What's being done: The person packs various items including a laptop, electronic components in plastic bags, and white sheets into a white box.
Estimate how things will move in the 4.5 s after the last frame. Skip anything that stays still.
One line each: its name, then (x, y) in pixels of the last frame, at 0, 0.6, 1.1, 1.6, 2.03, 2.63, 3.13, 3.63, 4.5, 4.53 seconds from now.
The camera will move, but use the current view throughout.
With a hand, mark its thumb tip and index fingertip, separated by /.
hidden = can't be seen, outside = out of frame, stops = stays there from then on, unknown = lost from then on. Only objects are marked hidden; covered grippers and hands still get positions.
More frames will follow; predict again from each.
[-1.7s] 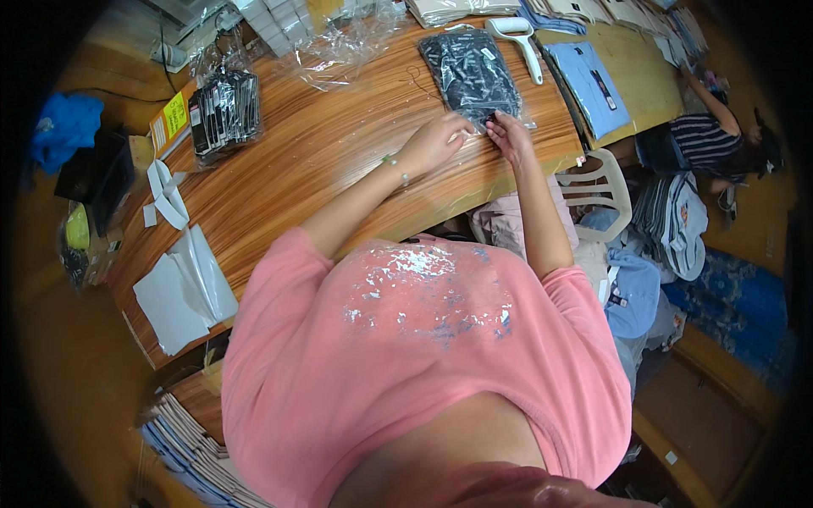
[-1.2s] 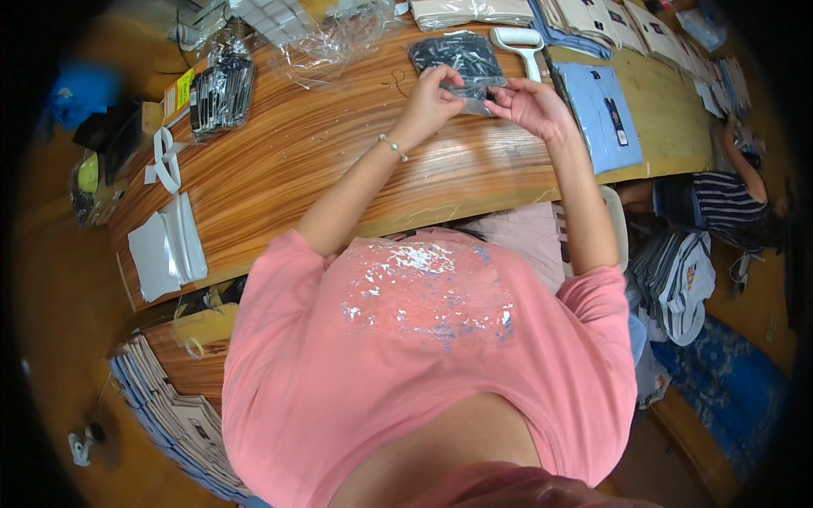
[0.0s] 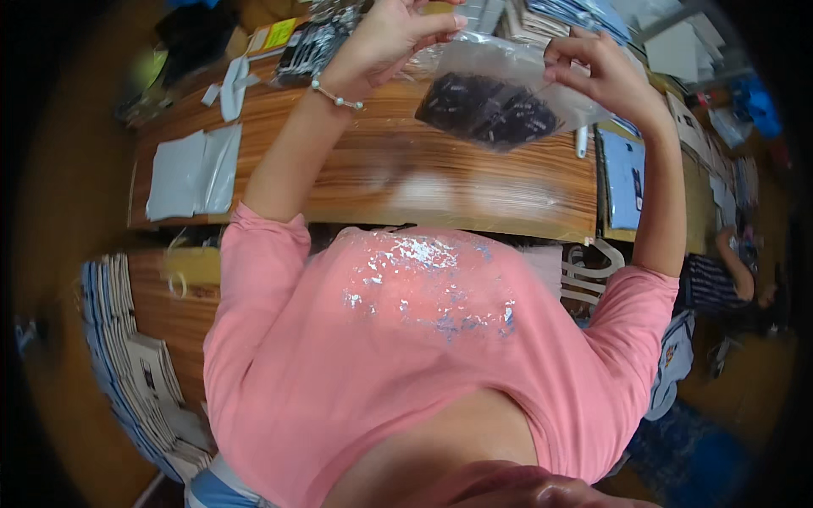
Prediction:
clear bag of small black pieces: (488, 107) (321, 133) (290, 134) (311, 144) (306, 163) (312, 168) (303, 179) (287, 158) (262, 149) (262, 149)
left hand: (463, 22)/(452, 4) (306, 93)/(317, 87) (271, 146)/(273, 93) (338, 134)/(334, 123) (312, 186)/(290, 115) (324, 163)/(327, 151) (327, 166)/(326, 164) (312, 159)/(314, 141) (176, 78)/(177, 80) (175, 77)/(176, 80)
right hand: (548, 61)/(562, 62) (331, 82)/(333, 74) (317, 113)/(317, 111) (315, 164)/(335, 98) (305, 170)/(304, 155) (286, 121)/(279, 109) (283, 130)/(287, 127) (260, 137)/(259, 132) (270, 136)/(281, 140) (270, 137)/(280, 140)

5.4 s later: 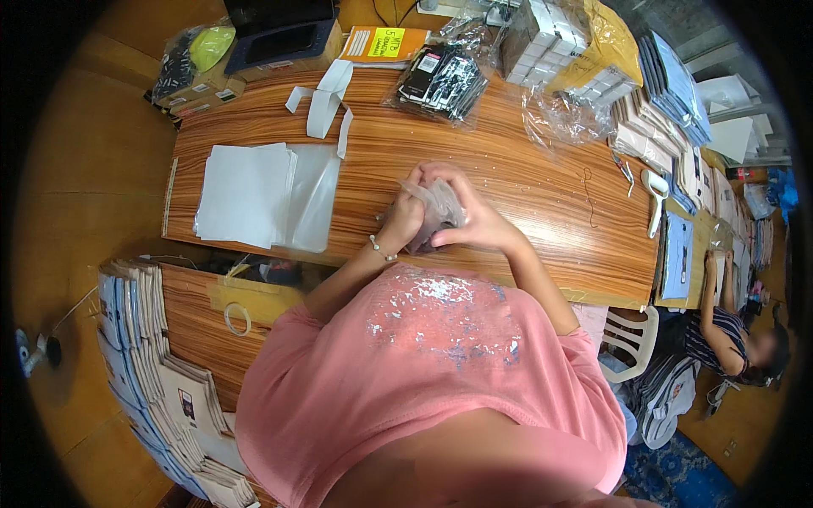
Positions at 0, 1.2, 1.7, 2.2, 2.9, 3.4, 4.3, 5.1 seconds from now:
clear bag of small black pieces: (432, 221) (434, 238) (419, 248) (411, 238) (401, 239) (418, 229) (427, 227) (436, 232)
thin rubber band: hidden hidden hidden hidden hidden (414, 204) (433, 201) hidden
left hand: (430, 182)/(439, 172) (417, 166)/(433, 168) (446, 171)/(440, 165) (425, 178)/(440, 179) (430, 176)/(427, 190) (408, 211)/(380, 210) (443, 224)/(446, 165) (453, 220)/(454, 191)
right hand: (437, 223)/(431, 178) (500, 193)/(500, 160) (419, 225)/(424, 202) (434, 214)/(428, 196) (422, 232)/(417, 217) (444, 198)/(445, 185) (452, 212)/(456, 193) (458, 231)/(461, 226)

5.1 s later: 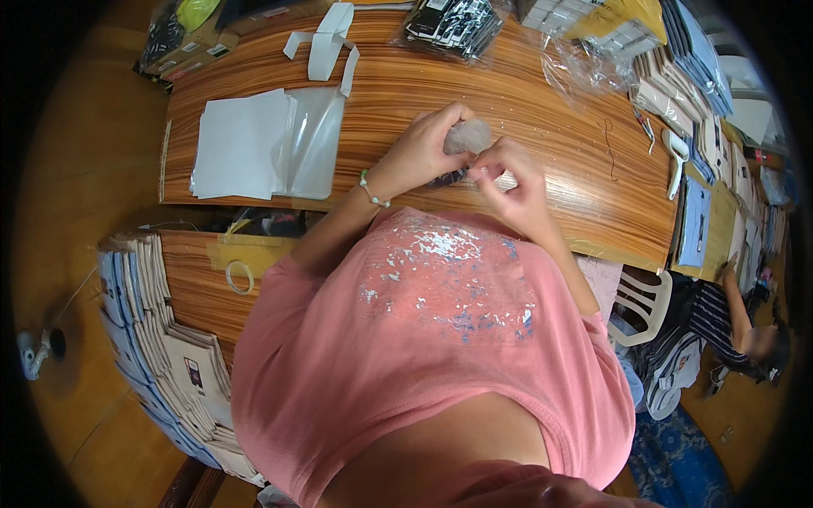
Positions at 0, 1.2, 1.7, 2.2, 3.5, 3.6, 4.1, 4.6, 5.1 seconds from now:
clear bag of small black pieces: (457, 160) (454, 157) (398, 114) (204, 64) stops
clear bag of black tags: (452, 24) (452, 24) (452, 24) (452, 24) (405, 8) (401, 6) (294, 44) (330, 24) (363, 37)
left hand: (471, 156)/(472, 125) (451, 152)/(447, 132) (355, 101)/(353, 96) (189, 48)/(192, 48) (380, 5)/outside outside (248, 14)/(265, 4) (235, 14)/(225, 1) (311, 45)/outside
right hand: (478, 167)/(482, 161) (485, 140)/(494, 113) (495, 125)/(495, 110) (474, 113)/(472, 103) outside outside outside outside outside

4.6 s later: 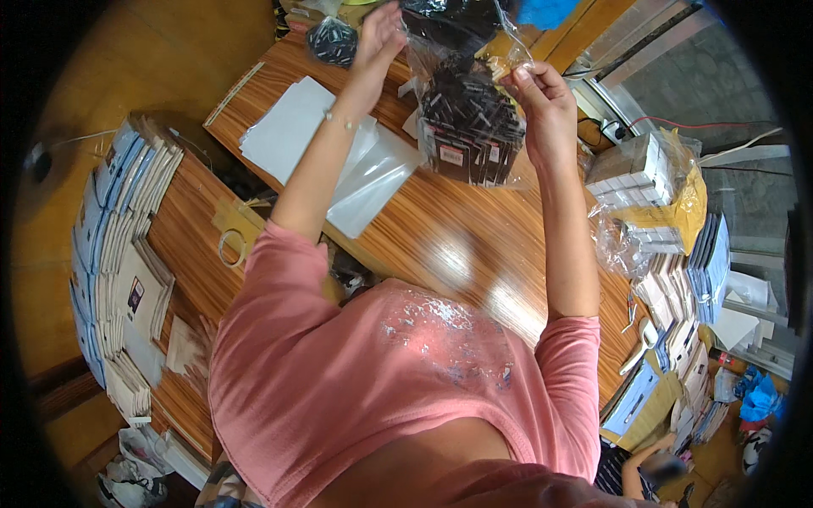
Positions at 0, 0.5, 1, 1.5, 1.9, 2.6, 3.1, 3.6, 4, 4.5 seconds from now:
clear bag of black tags: (469, 121) (485, 154) (462, 163) (336, 69) (270, 47) (273, 44) (286, 42) stops
empty crumpled clear plastic bag: (617, 244) (617, 244) (617, 244) (617, 244) (617, 244) (617, 244) (617, 244) (617, 244) (606, 243) (484, 266)
left hand: (406, 40)/(403, 16) (444, 128)/(469, 79) (478, 154)/(482, 110) (312, 9)/(319, 11) (262, 5)/(266, 4) (244, 37)/(257, 42) (245, 47)/(257, 53) (296, 58)/(267, 61) (446, 167)/(428, 124) (475, 262)/(491, 226)
right hand: (514, 71)/(511, 69) (537, 110)/(536, 107) (489, 108)/(487, 108) (497, 78)/(490, 65) (517, 193)/(511, 188) (529, 213)/(522, 210) (521, 207)/(514, 205) (559, 240)/(562, 237) (608, 264)/(625, 269) (496, 276)/(497, 261)

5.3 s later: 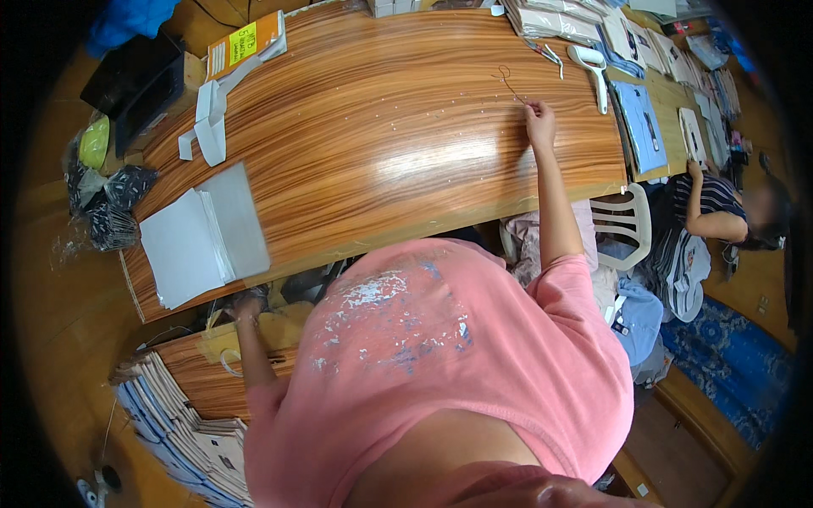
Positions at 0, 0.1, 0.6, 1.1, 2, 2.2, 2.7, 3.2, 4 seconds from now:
thin black string: (511, 85) (507, 84) (515, 90) (505, 71) (305, 163) (330, 158) hidden hidden hidden
left hand: (259, 301)/(245, 294) (261, 298)/(247, 291) (257, 282)/(243, 274) (262, 296)/(246, 289) (249, 160)/(267, 149) (290, 156)/(302, 140) (223, 167)/(231, 159) (136, 169)/(145, 160) (109, 128)/(109, 123)
right hand: (523, 105)/(526, 106) (527, 106)/(534, 109) (525, 110)/(532, 112) (507, 68)/(507, 68) (334, 173)/(329, 166) (328, 162)/(321, 155) (327, 159)/(317, 154) (334, 175)/(325, 168) (344, 178)/(335, 172)

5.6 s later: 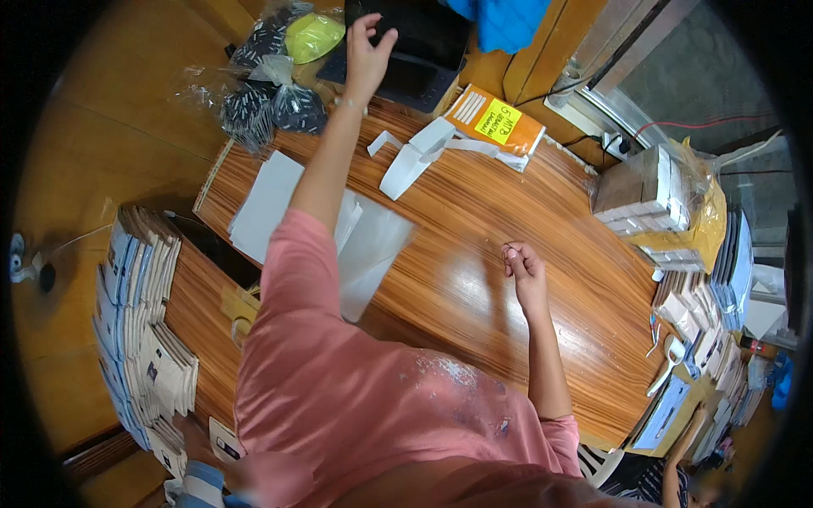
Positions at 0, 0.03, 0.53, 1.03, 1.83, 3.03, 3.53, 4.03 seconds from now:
left hand: (397, 35)/(378, 19) (394, 24)/(374, 8) (369, 103)/(341, 99) (374, 77)/(379, 80) (363, 68)/(379, 68) (379, 68)/(369, 57) stops
right hand: (511, 250)/(503, 254) (512, 248)/(504, 253) (505, 237)/(500, 240) (488, 226)/(483, 227) (428, 85)/(424, 85) (416, 65)/(410, 65) (424, 59)/(415, 63) (422, 57)/(413, 64)

